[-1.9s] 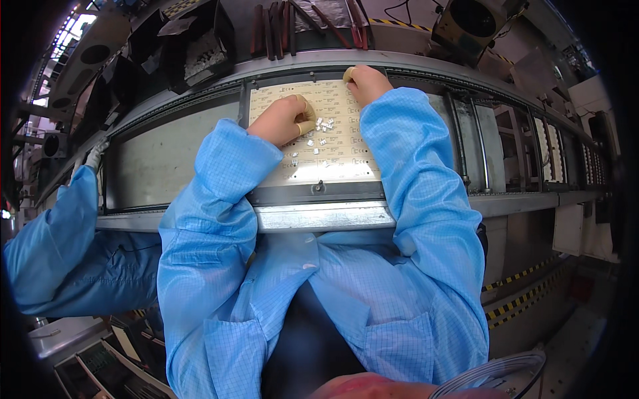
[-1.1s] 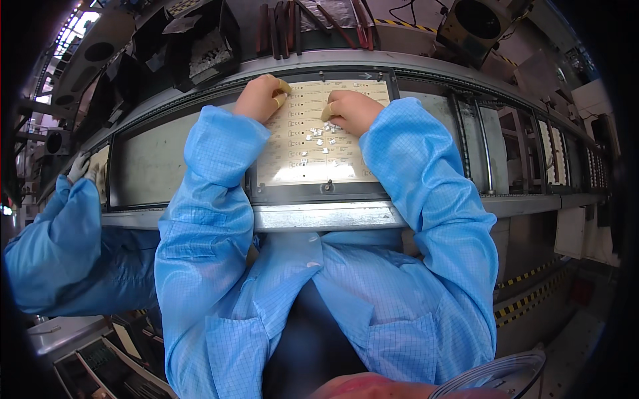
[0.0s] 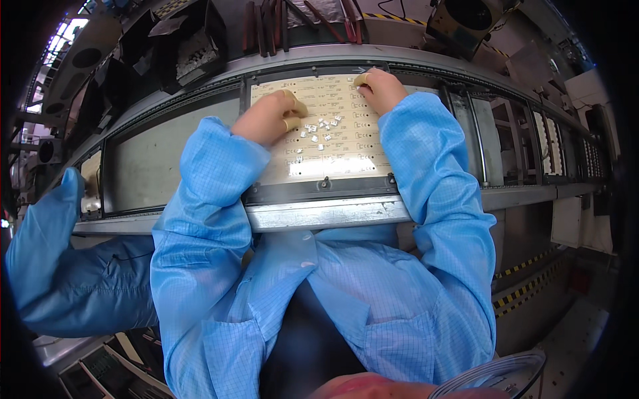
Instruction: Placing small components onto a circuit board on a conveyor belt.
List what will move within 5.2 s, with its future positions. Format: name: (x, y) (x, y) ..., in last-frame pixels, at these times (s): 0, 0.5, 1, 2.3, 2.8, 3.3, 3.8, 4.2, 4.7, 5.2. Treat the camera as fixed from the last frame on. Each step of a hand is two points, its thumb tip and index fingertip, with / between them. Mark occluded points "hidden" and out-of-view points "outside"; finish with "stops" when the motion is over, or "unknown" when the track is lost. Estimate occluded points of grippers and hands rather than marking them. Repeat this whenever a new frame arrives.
left hand: (296, 118)/(301, 110) (308, 130)/(311, 124) (281, 101)/(285, 94) (288, 102)/(289, 97) (300, 106)/(305, 97) (332, 122)/(335, 115) (299, 107)/(302, 99) (295, 110)/(299, 103) (304, 110)/(308, 104) (345, 125)/(354, 120)
right hand: (359, 88)/(357, 84) (358, 90)/(351, 83) (345, 119)/(341, 112) (376, 99)/(371, 90) (370, 96)/(367, 92) (370, 96)/(367, 92) (361, 108)/(361, 99) (360, 124)/(358, 114) (384, 109)/(382, 101) (379, 105)/(377, 99)

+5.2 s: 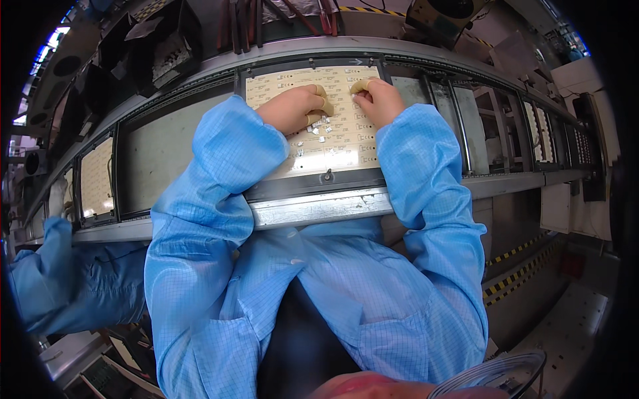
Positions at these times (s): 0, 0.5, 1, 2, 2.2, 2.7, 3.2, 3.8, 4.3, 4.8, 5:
left hand: (321, 118)/(330, 113) (287, 106)/(293, 97) (276, 111)/(281, 103) (322, 123)/(336, 116) (325, 127)/(334, 122) (289, 106)/(287, 102) (285, 123)/(291, 114) (295, 125)/(298, 117) (320, 134)/(324, 124) (296, 127)/(299, 120) (292, 132)/(297, 125)
right hand: (357, 97)/(354, 91) (336, 118)/(334, 109) (358, 110)/(356, 105) (364, 107)/(360, 101) (363, 109)/(358, 102) (344, 130)/(342, 121) (370, 125)/(366, 117) (373, 118)/(372, 112) (371, 116)/(369, 110) (342, 132)/(337, 124) (354, 131)/(349, 123)

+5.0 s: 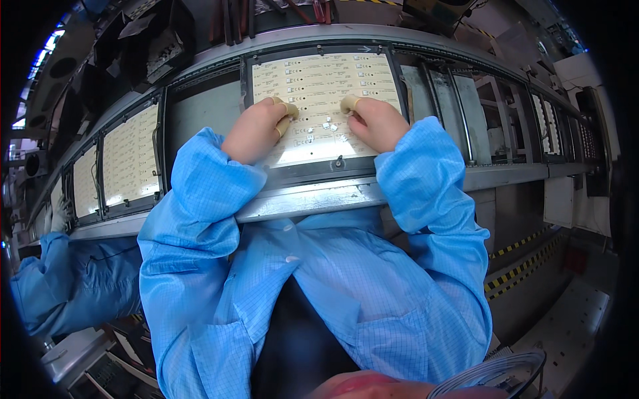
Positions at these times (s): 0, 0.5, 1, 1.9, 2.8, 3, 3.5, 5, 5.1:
left hand: (287, 121)/(292, 115) (290, 126)/(294, 119) (310, 133)/(312, 124) (295, 135)/(300, 126) (297, 140)/(298, 132) (297, 140)/(297, 134) (311, 136)/(314, 127) (306, 145)/(308, 140) (307, 146)/(309, 141)
right hand: (350, 119)/(345, 111) (382, 117)/(380, 107) (378, 115)/(374, 107) (351, 118)/(344, 110) (391, 124)/(386, 115) (393, 126)/(388, 116) (387, 125)/(385, 117) (396, 139)/(396, 130) (397, 138)/(398, 129)

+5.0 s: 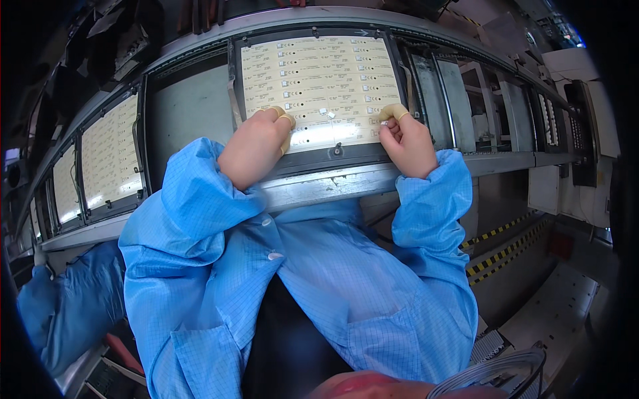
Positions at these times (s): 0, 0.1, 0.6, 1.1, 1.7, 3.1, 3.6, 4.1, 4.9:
long red hold-down bar: hidden hidden hidden hidden hidden hidden hidden (358, 4) (376, 78)
left hand: (286, 136)/(287, 129) (287, 137)/(289, 130) (312, 115)/(315, 108) (305, 118)/(312, 108) (282, 147)/(290, 137) (185, 66)/(186, 51) (187, 31)/(178, 31) (328, 57)/(338, 69) (351, 67)/(368, 30)
right hand: (382, 128)/(382, 119) (383, 126)/(384, 117) (379, 123)/(378, 114) (378, 125)/(377, 116) (341, 118)/(339, 108) unknown

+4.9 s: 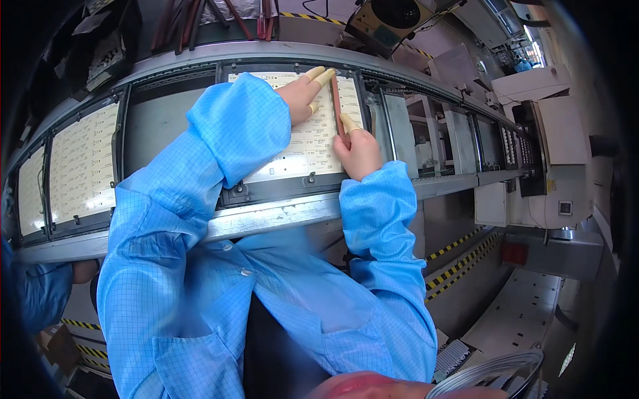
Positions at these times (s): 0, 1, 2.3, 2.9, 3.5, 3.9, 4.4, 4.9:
cream circuit board in black carrier: (298, 125) (298, 125) (298, 125) (298, 125) (298, 125) (296, 129) (347, 121) (419, 121)
long red hold-down bar: (338, 115) (340, 117) (330, 120) (330, 120) (330, 120) (330, 120) (381, 121) (437, 122)
long red hold-down bar: hidden hidden (274, 46) (269, 121) (272, 121) (252, 133) (330, 116) (415, 114)
left hand: (314, 103)/(333, 70) (317, 115)/(341, 95) (286, 114)/(281, 106) (243, 164)/(239, 154) (289, 125)/(282, 121) (183, 156)/(168, 153) (138, 193)/(125, 193) (134, 214)/(126, 200)
right hand: (337, 137)/(342, 114) (347, 126)/(353, 127) (287, 91)/(299, 76) (283, 142)/(292, 115) (281, 142)/(303, 110) (256, 153)/(280, 111) (313, 159)/(328, 140) (410, 145)/(428, 140)

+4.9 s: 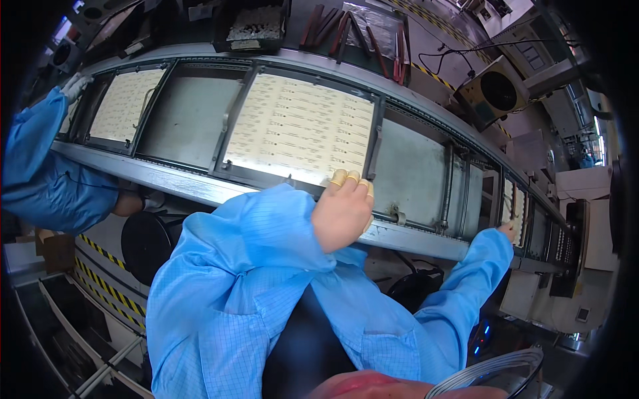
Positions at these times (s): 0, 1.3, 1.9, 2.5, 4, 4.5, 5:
handful of small white components: hidden hidden hidden (321, 115) (316, 133) stops
left hand: (363, 209)/(356, 193) (256, 26)/(252, 29) (244, 15)/(244, 10) (308, 122)/(320, 113) (282, 88)/(286, 82) (280, 86)/(285, 83) (284, 84)/(289, 80)
right hand: (500, 225)/(512, 226) (438, 184)/(445, 175) (435, 184)/(438, 178) (403, 158)/(405, 149) (353, 120)/(351, 114) (352, 102)/(353, 98) (352, 108)/(353, 101)

